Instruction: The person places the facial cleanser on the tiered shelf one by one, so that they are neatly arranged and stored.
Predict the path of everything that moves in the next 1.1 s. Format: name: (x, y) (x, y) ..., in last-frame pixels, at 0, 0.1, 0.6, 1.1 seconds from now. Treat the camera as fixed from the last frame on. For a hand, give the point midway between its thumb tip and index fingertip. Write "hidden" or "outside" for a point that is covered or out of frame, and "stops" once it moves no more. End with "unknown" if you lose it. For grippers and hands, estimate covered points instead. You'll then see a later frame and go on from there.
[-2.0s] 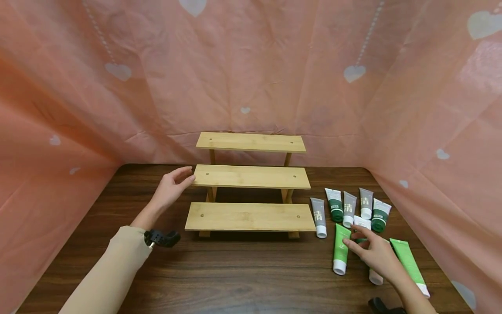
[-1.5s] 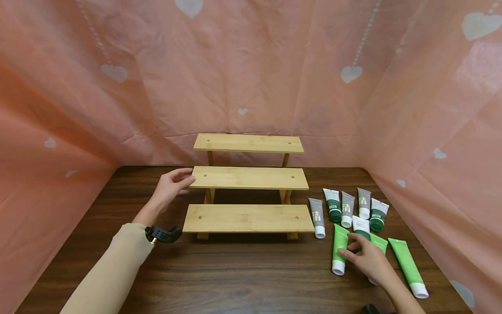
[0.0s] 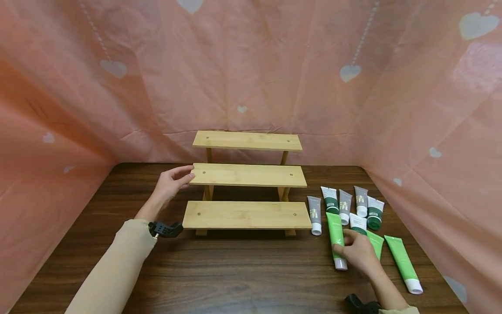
light green cleanser tube with white cap: (336, 241) (336, 239) (340, 228) (341, 218)
right hand: (343, 239) (343, 237) (345, 226) (346, 216)

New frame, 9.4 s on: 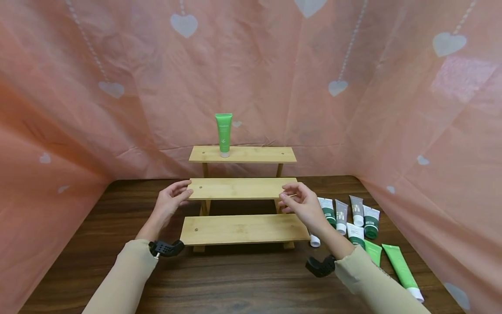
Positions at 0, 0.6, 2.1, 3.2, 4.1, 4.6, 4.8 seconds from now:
light green cleanser tube with white cap: (373, 255) (373, 255) (373, 255) (372, 267) (371, 268) (369, 264) (367, 263)
right hand: (286, 191) (309, 199) (382, 243) (376, 261) (376, 263) (375, 259) (375, 257)

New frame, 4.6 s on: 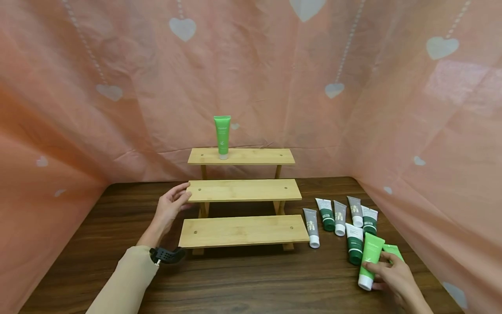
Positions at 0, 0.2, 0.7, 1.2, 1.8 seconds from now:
light green cleanser tube with white cap: (369, 262) (368, 260) (364, 255) (350, 243) (336, 230)
right hand: (375, 259) (374, 257) (371, 252) (357, 240) (340, 226)

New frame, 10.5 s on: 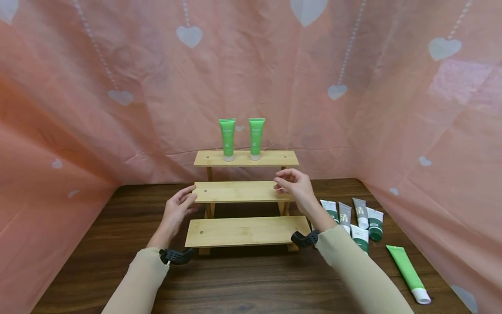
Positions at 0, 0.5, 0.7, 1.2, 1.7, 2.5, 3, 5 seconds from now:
right hand: (280, 177) (294, 182) (304, 184) (333, 191) (352, 203) (379, 228) (407, 245) unknown

